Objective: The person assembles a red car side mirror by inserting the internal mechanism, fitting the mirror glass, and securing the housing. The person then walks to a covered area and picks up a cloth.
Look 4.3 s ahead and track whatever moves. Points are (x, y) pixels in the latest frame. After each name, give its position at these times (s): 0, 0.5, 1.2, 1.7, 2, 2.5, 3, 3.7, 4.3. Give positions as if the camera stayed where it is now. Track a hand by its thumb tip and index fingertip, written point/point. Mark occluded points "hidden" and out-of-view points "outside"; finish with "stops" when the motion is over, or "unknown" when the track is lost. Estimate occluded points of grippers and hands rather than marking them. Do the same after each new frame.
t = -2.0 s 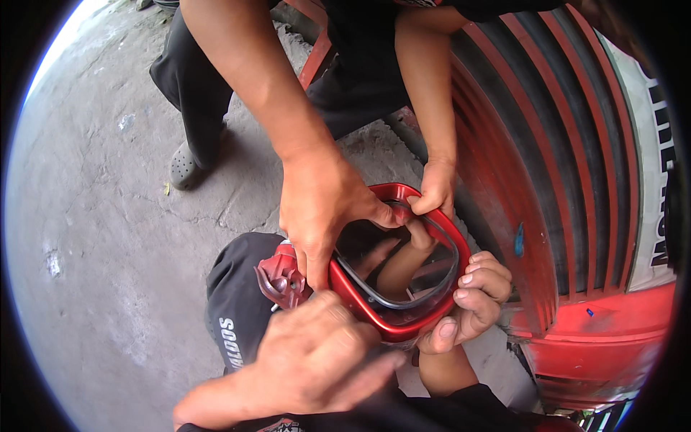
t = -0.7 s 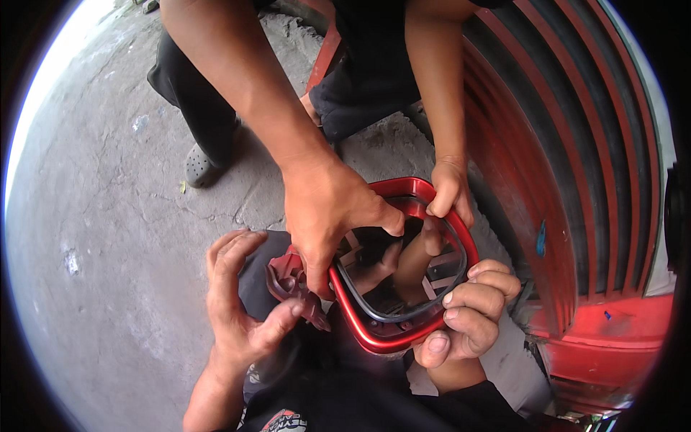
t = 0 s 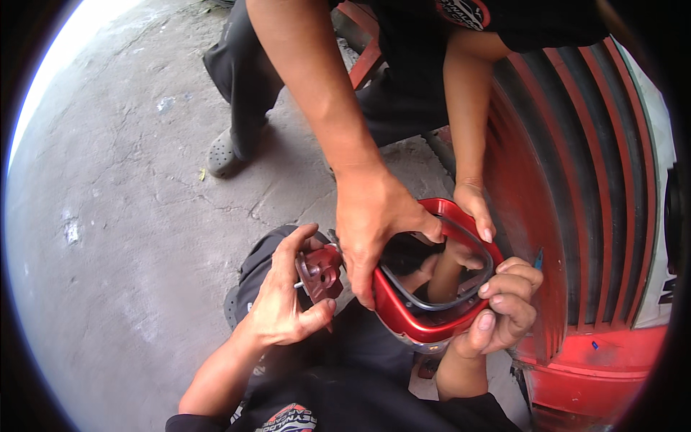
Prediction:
red car side mirror: (430, 273) (449, 275) (413, 277) (411, 271) (415, 274) (393, 265) (393, 255) (468, 277) (480, 214)
left hand: (329, 306)/(308, 230) (274, 260)/(290, 222) (254, 218)/(281, 204) (252, 231)/(275, 206) (263, 236)/(281, 203) (270, 240)/(261, 207) (269, 243)/(264, 224) (311, 187)/(314, 169) (397, 100)/(387, 86)
right hand: (479, 312)/(494, 298) (511, 309)/(518, 284) (480, 330)/(483, 305) (475, 318)/(480, 295) (484, 321)/(489, 294) (463, 300)/(460, 283) (447, 289)/(452, 278) (571, 338)/(564, 318) (595, 254)/(593, 249)

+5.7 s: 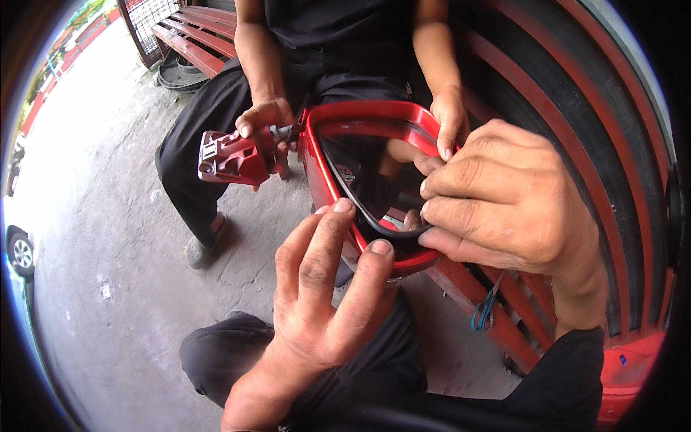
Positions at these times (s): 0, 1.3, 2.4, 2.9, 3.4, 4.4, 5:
red car side mirror: (373, 184) (381, 171) (322, 8) stops
blue-handled scissors: (487, 306) (487, 306) hidden (514, 271) (515, 265) (320, 312) (185, 323)
left hand: (379, 270)/(385, 236) (358, 247)/(338, 205) outside/(319, 430) (155, 310)/(137, 288) (311, 323)/(300, 299) (329, 353)/(314, 318) (189, 321)/(186, 314)
right hand: (438, 244)/(442, 208) (432, 207)/(415, 139) (435, 288)/(435, 274) (458, 270)/(476, 248) (501, 274)/(508, 274) (328, 332)/(324, 314) (266, 155)/(283, 69)

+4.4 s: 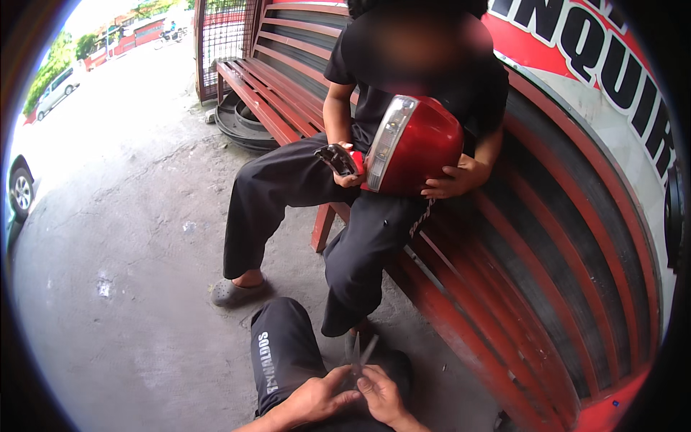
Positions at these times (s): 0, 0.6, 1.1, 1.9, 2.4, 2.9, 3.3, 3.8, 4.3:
red car side mirror: (413, 146) (413, 146) (424, 187) (424, 189) (424, 188) (426, 190) (419, 194) (412, 188) (407, 179)
blue-handled scissors: (358, 365) (211, 355) (242, 406) hidden hidden hidden hidden hidden hidden
left hand: (360, 395)/(346, 371) (214, 355)/(211, 348) (247, 411)/(250, 417) (237, 339)/(240, 342) (279, 319)/(264, 297) (418, 227)/(408, 181) (410, 232)/(397, 189) (394, 226)/(383, 183) (394, 212)/(370, 167)
right hand: (359, 381)/(355, 369) (372, 263)/(395, 215) (468, 187)/(478, 164) (465, 186)/(462, 169) (443, 183)/(444, 172) (463, 215)/(474, 192) (422, 247)/(445, 219) (427, 237)/(431, 208) (455, 213)/(457, 178)

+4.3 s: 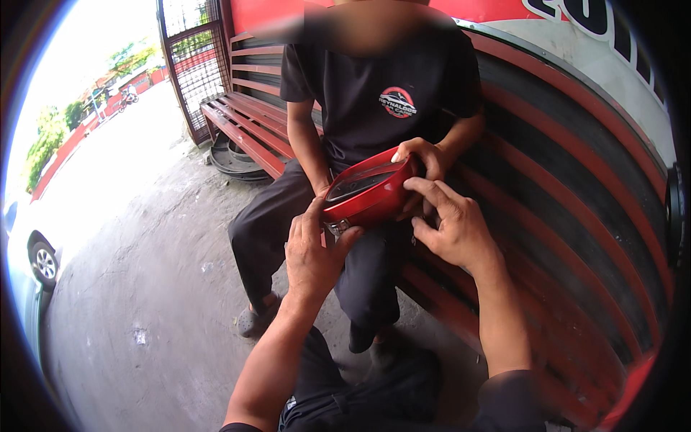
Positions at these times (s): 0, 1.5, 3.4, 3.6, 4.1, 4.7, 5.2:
red car side mirror: (369, 192) (375, 200) (359, 196) (366, 206) (374, 214) (374, 219) (371, 220)
left hand: (357, 234)/(320, 196) (370, 253)/(334, 221) (392, 264)/(356, 229) (397, 273)/(365, 242) (395, 281)/(373, 249) (390, 287)/(357, 257) (378, 288)/(342, 260)
right hand: (420, 222)/(410, 183) (430, 237)/(429, 199) (425, 240)/(453, 212) (427, 258)/(452, 227) (416, 267)/(443, 237) (405, 280)/(438, 245) (391, 285)/(436, 249)

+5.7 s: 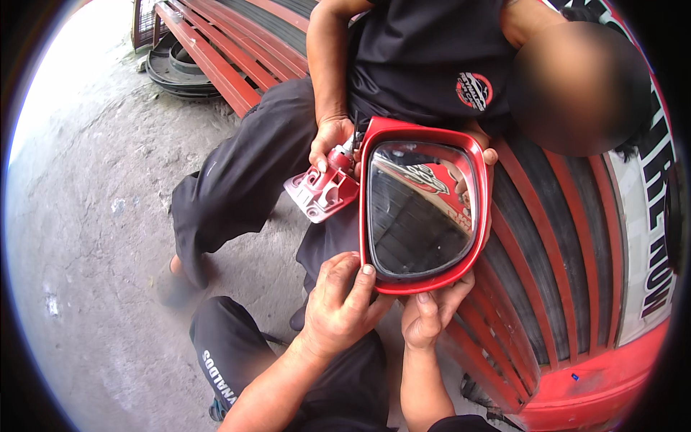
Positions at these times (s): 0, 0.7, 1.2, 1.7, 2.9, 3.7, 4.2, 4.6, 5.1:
red car side mirror: (422, 206) (415, 202) (412, 194) (411, 203) (395, 215) (393, 216) (399, 215) (408, 218) (403, 212)
left hand: (382, 287)/(375, 264) (373, 284)/(354, 259) (372, 281)/(352, 248) (369, 287)/(366, 257) (339, 284)/(335, 268) (338, 290)/(339, 279) (349, 288)/(349, 272) (355, 288)/(369, 260) (345, 281)/(354, 256)
right hand: (422, 295)/(463, 250) (393, 294)/(456, 249) (402, 292)/(452, 232) (400, 294)/(453, 234) (365, 296)/(430, 250) (367, 303)/(417, 259) (377, 301)/(425, 252) (389, 290)/(431, 249) (380, 287)/(430, 246)

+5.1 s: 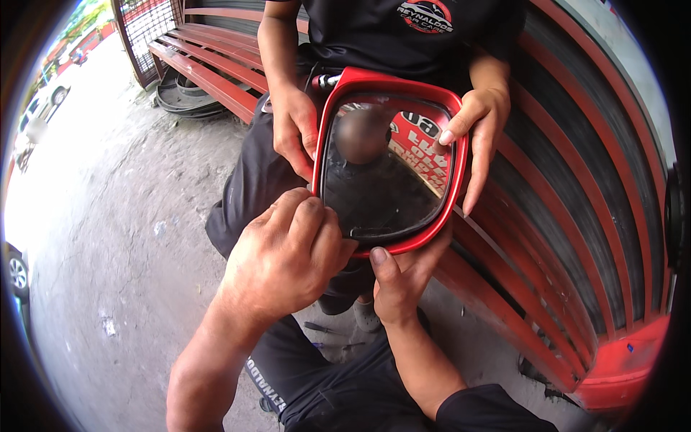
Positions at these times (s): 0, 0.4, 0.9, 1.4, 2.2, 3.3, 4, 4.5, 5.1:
red car side mirror: (389, 162) (371, 169) (378, 167) (383, 171) (376, 166) (374, 171) (355, 181) (408, 220) (400, 200)
left hand: (338, 249)/(334, 218) (310, 315)/(305, 270) (344, 321)/(368, 257) (341, 280)/(349, 246) (328, 277)/(340, 247) (383, 181)/(385, 130) (376, 173)/(392, 104) (448, 250)/(451, 192) (409, 174)/(412, 130)
right hand: (377, 252)/(441, 200) (359, 263)/(427, 206) (355, 262)/(429, 218) (390, 250)/(425, 212) (362, 245)/(406, 220) (357, 295)/(392, 248) (347, 313)/(375, 273) (392, 347)/(423, 297) (373, 295)/(413, 245)

